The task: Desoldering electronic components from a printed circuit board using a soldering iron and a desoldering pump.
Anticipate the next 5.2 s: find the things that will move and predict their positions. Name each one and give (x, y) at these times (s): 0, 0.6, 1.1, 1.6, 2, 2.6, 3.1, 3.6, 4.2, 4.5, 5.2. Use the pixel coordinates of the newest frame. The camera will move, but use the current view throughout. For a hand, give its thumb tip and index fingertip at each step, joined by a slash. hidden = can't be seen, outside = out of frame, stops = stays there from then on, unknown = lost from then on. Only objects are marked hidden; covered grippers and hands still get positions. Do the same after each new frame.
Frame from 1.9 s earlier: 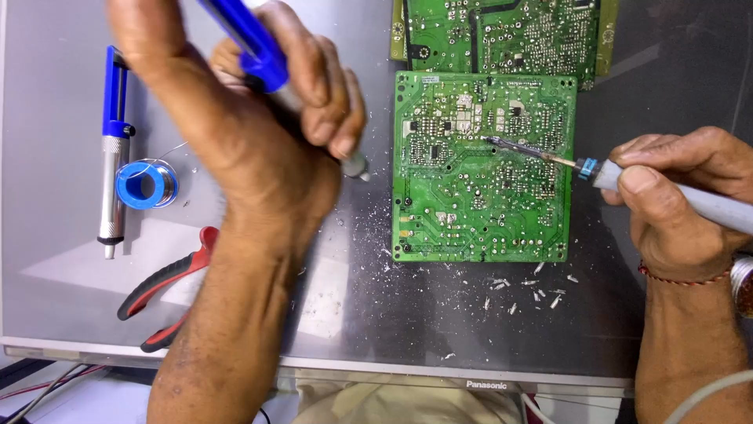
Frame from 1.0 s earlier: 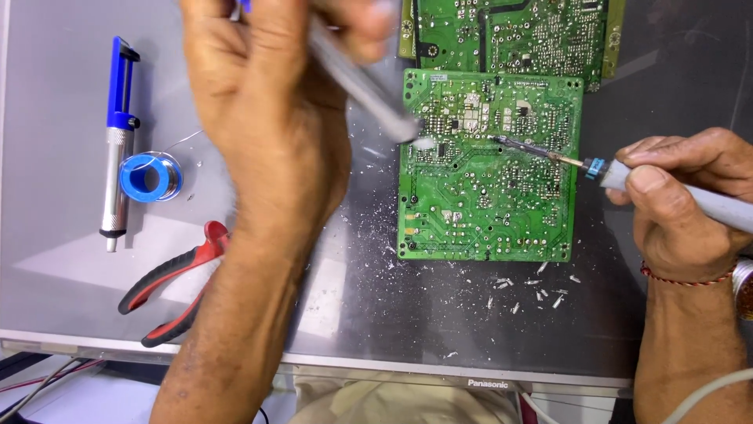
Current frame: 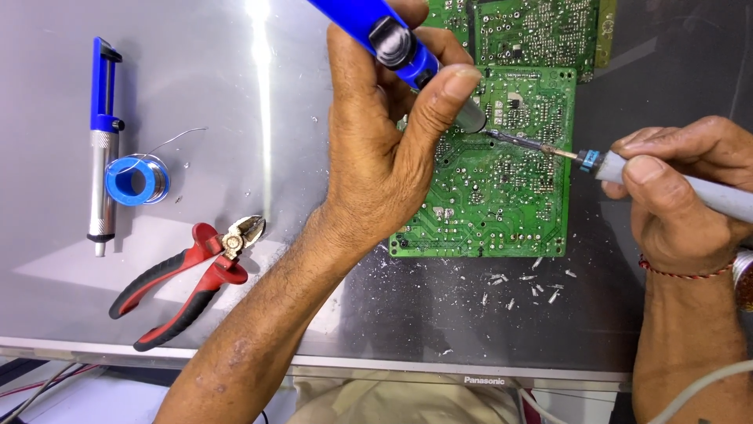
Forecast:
blue and silver desoldering pump: (424, 75) (449, 93) (326, 30) (374, 46) (382, 52) (354, 48) (239, 68) (251, 65) (365, 37) (423, 65) (461, 86)
left hand: (461, 73)/(420, 21) (493, 95)/(459, 53) outside (357, 11)/outside (372, 17)/outside outside unknown
right hand: (638, 164)/(646, 155) (635, 162)/(642, 153) (655, 166)/(663, 149) (651, 167)/(660, 154) (644, 163)/(652, 153) (635, 163)/(642, 154) (634, 161)/(642, 153) (635, 166)/(641, 154) (628, 160)/(638, 151) (630, 162)/(640, 152) (644, 160)/(651, 154)

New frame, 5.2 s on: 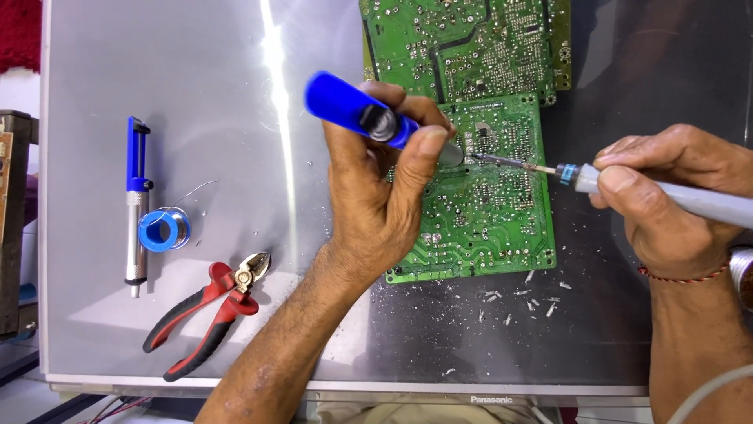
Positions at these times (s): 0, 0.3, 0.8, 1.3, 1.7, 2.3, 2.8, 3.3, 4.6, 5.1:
blue and silver desoldering pump: (405, 134) (357, 119) (319, 110) (319, 110) (318, 112) (251, 98) (220, 122) (216, 120) (97, 144) (146, 127)
gray soldering iron: (598, 181) (606, 180) (599, 177) (592, 176) (589, 178) (591, 181) (596, 178) (598, 176) (326, 239) (371, 240)
left hand: (430, 135)/(401, 100) (349, 100)/(332, 82) (300, 89)/(280, 69) (304, 87)/(291, 66) (302, 85)/(287, 66) (207, 63)/(239, 45) (180, 84)/(198, 89) (181, 87)/(167, 46) (52, 109)/(26, 100) (101, 96)/(86, 83)
right hand: (609, 173)/(616, 166) (620, 168)/(627, 161) (613, 164)/(620, 157) (601, 163)/(609, 154) (598, 166)/(611, 159) (597, 170)/(608, 163) (609, 172)/(614, 159) (610, 170)/(611, 155) (289, 239)/(285, 226) (347, 247)/(336, 230)

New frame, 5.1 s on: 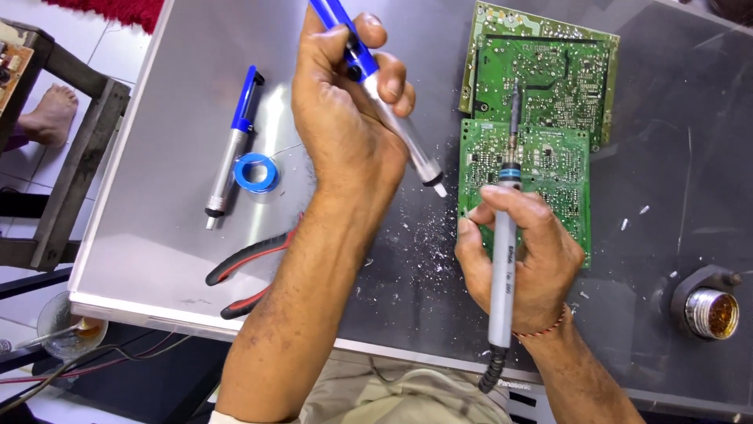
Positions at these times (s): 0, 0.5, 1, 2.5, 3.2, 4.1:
blue and silver desoldering pump: (367, 73) (439, 97) (480, 98) (507, 103) (507, 104) (515, 105)
gray soldering iron: (507, 210) (618, 297) outside (630, 216) stops
left hand: (347, 39)/(347, 25) (426, 50)/(448, 67) (470, 57)/(477, 46) (521, 96)/(492, 67) (523, 99)/(496, 69) (530, 104)/(508, 77)
right hand: (469, 216)/(487, 194) (570, 297)/(603, 282) outside (652, 208)/(656, 210) stops

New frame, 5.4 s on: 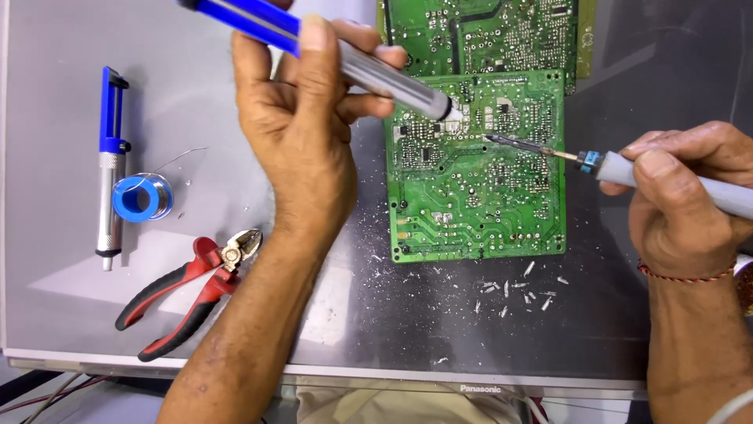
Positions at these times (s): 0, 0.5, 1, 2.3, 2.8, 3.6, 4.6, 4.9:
blue and silver desoldering pump: (327, 53) (376, 76) (382, 77) (259, 64) (350, 73) (423, 89) (421, 88) (309, 56)
gray soldering iron: (621, 171) (616, 170) (607, 184) (611, 178) (613, 178) (611, 180) (669, 170) (638, 176)
square green circuit board: (476, 166) (476, 166) (476, 166) (476, 166) (476, 166) (476, 166) (494, 170) (488, 169)
left hand: (318, 33)/(301, 3) (383, 59)/(356, 14) (382, 61)/(354, 16) (218, 21)/(253, 34) (365, 56)/(332, 28) (452, 86)/(431, 37) (439, 78)/(423, 42) (288, 32)/(293, 12)
right hand: (652, 157)/(657, 158) (644, 157)/(651, 161) (627, 173)/(635, 172) (633, 171)/(638, 166) (637, 172)/(647, 169) (634, 171)/(638, 169) (700, 169)/(696, 160) (670, 166)/(673, 164)

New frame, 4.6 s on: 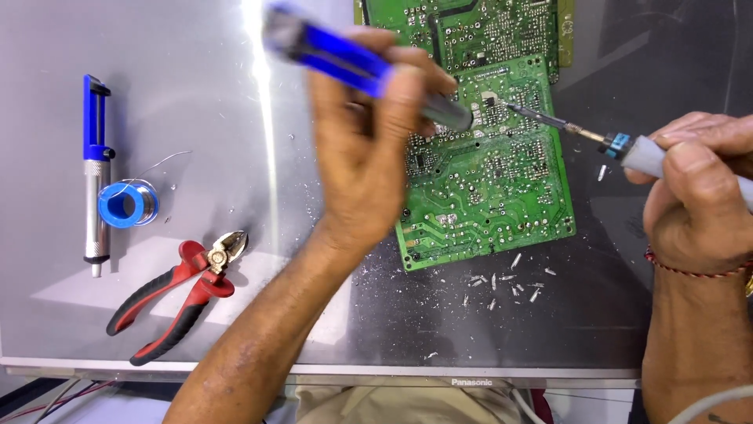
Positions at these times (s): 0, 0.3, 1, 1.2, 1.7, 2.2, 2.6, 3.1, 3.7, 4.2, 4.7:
blue and silver desoldering pump: (388, 85) (274, 58) (313, 76) (314, 73) (310, 73) (316, 75) (316, 78) (311, 69) (303, 74) (298, 84) (260, 66)
gray soldering iron: (649, 158) (619, 164) (603, 163) (596, 164) (583, 169) (567, 174) (565, 176) (568, 177) (573, 163) (581, 129) (575, 151)
left hand: (404, 75)/(387, 39) (248, 35)/(255, 14) (311, 42)/(295, 20) (310, 41)/(294, 19) (306, 45)/(290, 18) (320, 46)/(301, 25) (322, 47)/(297, 18) (308, 48)/(284, 8) (294, 53)/(294, 30) (304, 47)/(303, 26) (242, 31)/(257, 24)
right hand: (680, 155)/(676, 146) (649, 153)/(652, 151) (629, 155)/(637, 152) (617, 153)/(626, 154) (605, 160)/(615, 157) (588, 167)/(595, 164) (582, 171)/(590, 167) (581, 172)/(591, 164) (592, 158)/(607, 148) (601, 112)/(605, 115) (596, 138)/(608, 136)

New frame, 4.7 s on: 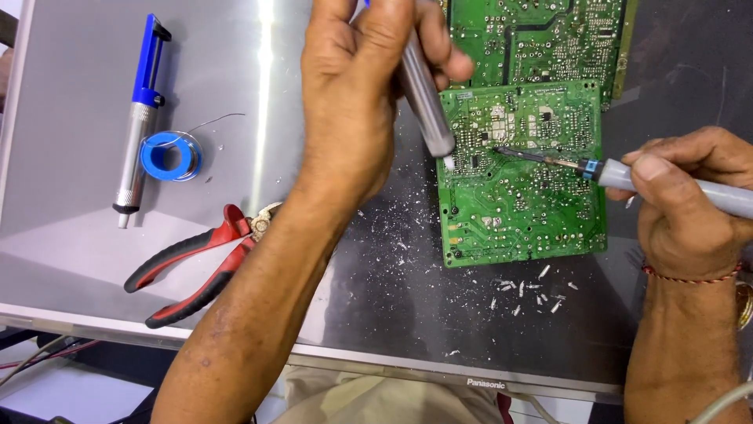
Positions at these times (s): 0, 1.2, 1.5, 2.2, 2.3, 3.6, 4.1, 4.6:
blue and silver desoldering pump: (400, 35) (398, 39) (433, 53) (459, 75) (459, 75) (401, 59) (412, 98) (419, 113)
gray soldering iron: (621, 175) (618, 178) (624, 179) (620, 179) (618, 179) (652, 169) stops
left hand: outside outside (464, 41)/(447, 4) (493, 64)/(476, 22) (494, 67)/(476, 19) (444, 43)/(426, 36) (451, 116)/(430, 81) (450, 135)/(437, 112)
right hand: (645, 166)/(654, 166) (639, 168)/(643, 169) (647, 172)/(657, 170) (644, 168)/(650, 165) (643, 169)/(650, 166) (684, 156)/(682, 158) (677, 156)/(682, 157) (682, 153)/(686, 152)

